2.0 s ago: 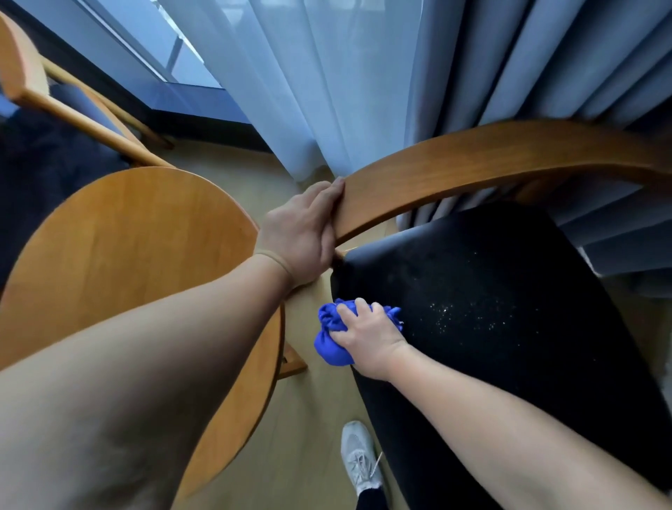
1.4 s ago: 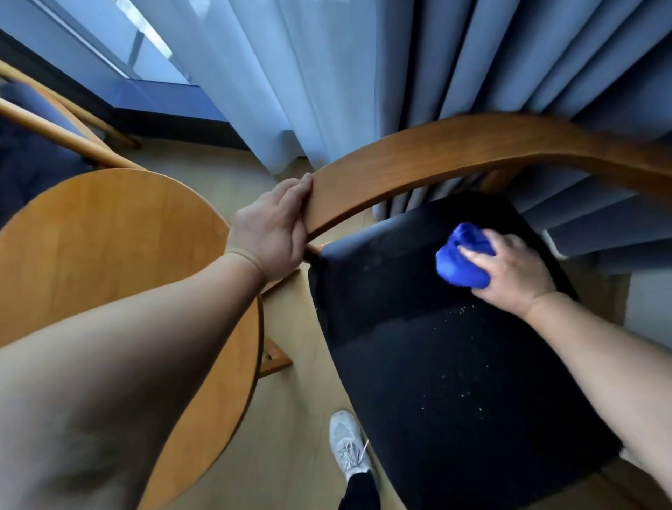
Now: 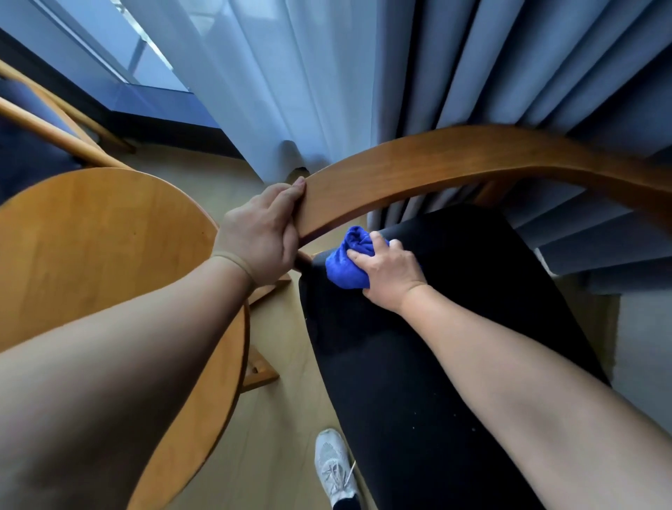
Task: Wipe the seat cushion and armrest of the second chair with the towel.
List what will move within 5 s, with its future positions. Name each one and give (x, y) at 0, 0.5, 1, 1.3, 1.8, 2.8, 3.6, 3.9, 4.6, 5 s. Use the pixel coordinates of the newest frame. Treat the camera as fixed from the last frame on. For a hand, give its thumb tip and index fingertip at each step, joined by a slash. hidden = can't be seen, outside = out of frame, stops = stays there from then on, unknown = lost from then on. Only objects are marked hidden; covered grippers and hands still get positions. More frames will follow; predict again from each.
blue towel: (353, 261) (489, 233) (557, 274) (555, 277) (522, 290) (405, 338) (532, 354) (607, 325) (572, 338) (513, 364)
left hand: (295, 221)/(301, 179) (295, 219)/(300, 179) (304, 218)/(304, 177) (318, 239)/(330, 193) (314, 268)/(343, 237) (310, 275)/(313, 259) (309, 271)/(315, 252) (313, 267)/(317, 248) (314, 270)/(320, 252) (310, 274)/(315, 255)
right hand: (363, 283)/(348, 248) (489, 262)/(495, 222) (538, 293)/(566, 262) (537, 291)/(571, 257) (495, 319)/(529, 288) (384, 371)/(409, 339) (504, 387)/(545, 352) (572, 357)/(615, 327) (538, 366)/(583, 338) (483, 391)/(524, 362)

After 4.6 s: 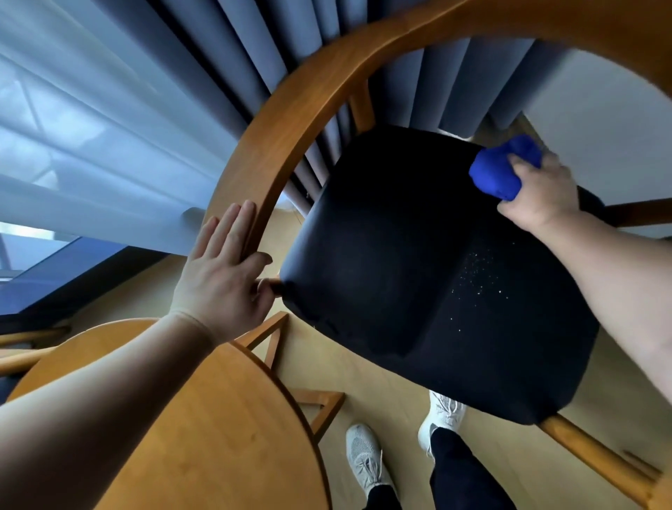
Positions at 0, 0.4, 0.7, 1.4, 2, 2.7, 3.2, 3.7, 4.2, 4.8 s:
blue towel: (503, 168) (481, 222) (466, 261) (426, 368) (461, 367) (568, 183) (562, 190) (550, 232) (515, 320) (513, 368)
left hand: (271, 283)/(267, 266) (269, 289)/(265, 272) (271, 288)/(266, 274) (268, 286)/(263, 271) (269, 294)/(275, 261) (375, 362)/(391, 328) (367, 350)/(395, 312) stops
right hand: (500, 209)/(510, 162) (480, 261)/(487, 214) (464, 301)/(472, 253) (431, 410)/(423, 363) (474, 407)/(460, 350) (573, 222)/(572, 172) (560, 229)/(567, 178) (547, 269)/(553, 219) (513, 360)/(514, 311) (510, 407)/(519, 360)

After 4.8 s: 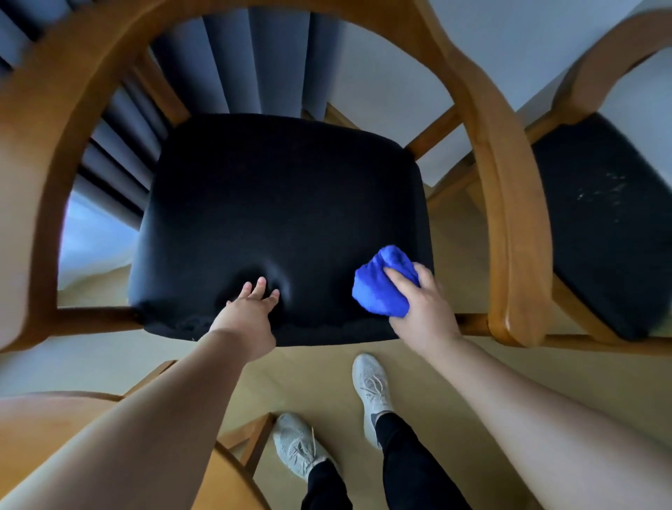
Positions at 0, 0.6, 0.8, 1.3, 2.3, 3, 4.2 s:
blue towel: (384, 282) (398, 155) (399, 173) (396, 288) (284, 312) (238, 296) hidden
left hand: (260, 334)/(275, 285) (267, 333)/(272, 285) (269, 333)/(271, 286) (258, 336)/(270, 294) (54, 339)/(33, 254) (73, 334)/(33, 250) unknown
right hand: (394, 314)/(386, 274) (403, 184)/(406, 145) (401, 204)/(406, 164) (391, 320)/(399, 277) (261, 349)/(283, 303) (263, 314)/(224, 291) unknown

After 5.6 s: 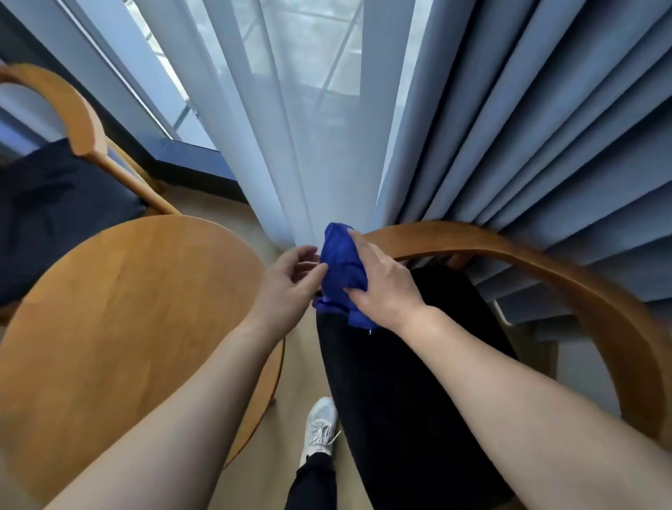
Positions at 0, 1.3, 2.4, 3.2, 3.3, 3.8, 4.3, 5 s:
blue towel: (342, 276) (438, 235) (563, 285) (577, 290) (584, 294) (627, 335) (650, 393) (639, 446)
left hand: (325, 265)/(323, 249) (337, 276)/(346, 241) (397, 275)/(411, 252) (479, 276)/(503, 239) (477, 276)/(502, 239) (478, 278)/(504, 239) (478, 300)/(507, 264) outside
right hand: (347, 286)/(350, 228) (439, 263)/(430, 221) (560, 294)/(560, 247) (579, 299)/(585, 254) (585, 304)/(594, 257) (619, 339)/(654, 297) (636, 397)/outside (627, 445)/outside

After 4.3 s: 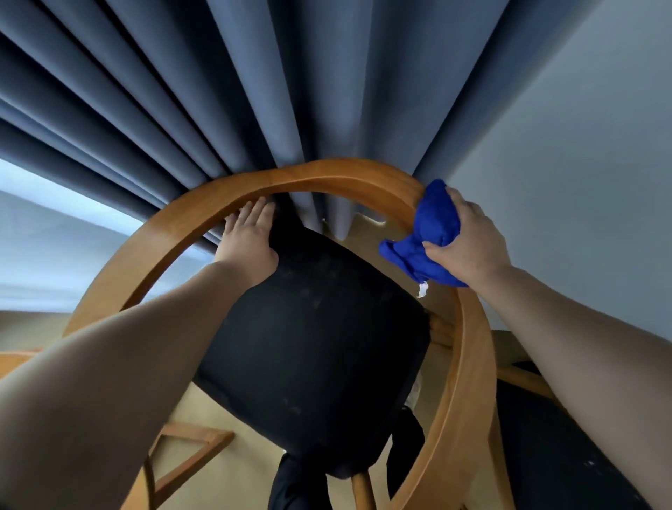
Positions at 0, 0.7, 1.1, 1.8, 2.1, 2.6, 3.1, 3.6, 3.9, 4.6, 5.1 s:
blue towel: (433, 232) (451, 281) (462, 321) (470, 373) (469, 379) (449, 430) outside (380, 452) (347, 315) (305, 189) (397, 216)
left hand: (266, 248)/(268, 196) (386, 460)/(383, 429) outside/(404, 488) outside outside outside outside (203, 450)/(215, 422) (187, 310)/(192, 284) (200, 257)/(202, 216) (197, 260)/(203, 215)
right hand: (425, 244)/(447, 189) (441, 287)/(472, 236) (460, 326)/(476, 274) (464, 384)/(482, 328) (438, 398)/(475, 336) (420, 447)/(449, 393) outside/(394, 494) (378, 481)/(368, 423) (351, 344)/(335, 298) (312, 214)/(283, 192) (405, 248)/(377, 208)

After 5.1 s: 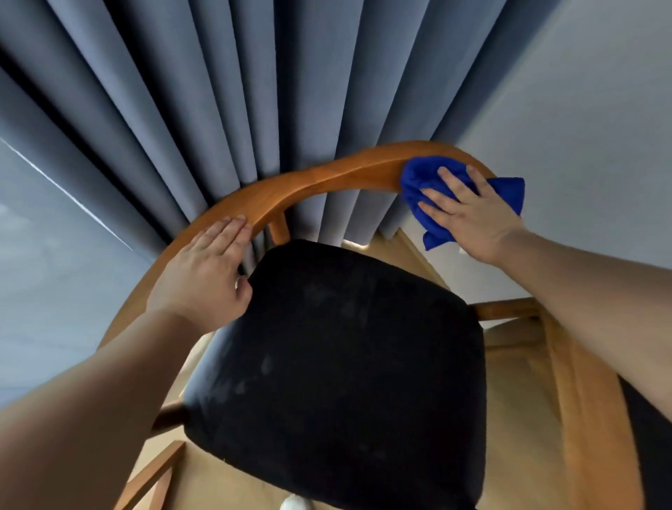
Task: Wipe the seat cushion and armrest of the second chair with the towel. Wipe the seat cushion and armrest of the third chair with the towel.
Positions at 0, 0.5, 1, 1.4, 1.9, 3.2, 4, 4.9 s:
blue towel: (446, 199) (477, 225) (370, 181) (474, 220) (506, 281) hidden outside outside
left hand: (239, 284)/(241, 228) (244, 286)/(242, 228) (242, 286)/(242, 226) (241, 287)/(243, 225) (235, 289)/(252, 240) unknown
right hand: (459, 231)/(423, 195) (480, 258)/(450, 220) (382, 213)/(342, 181) (483, 253)/(452, 216) (500, 318)/(474, 262) unknown

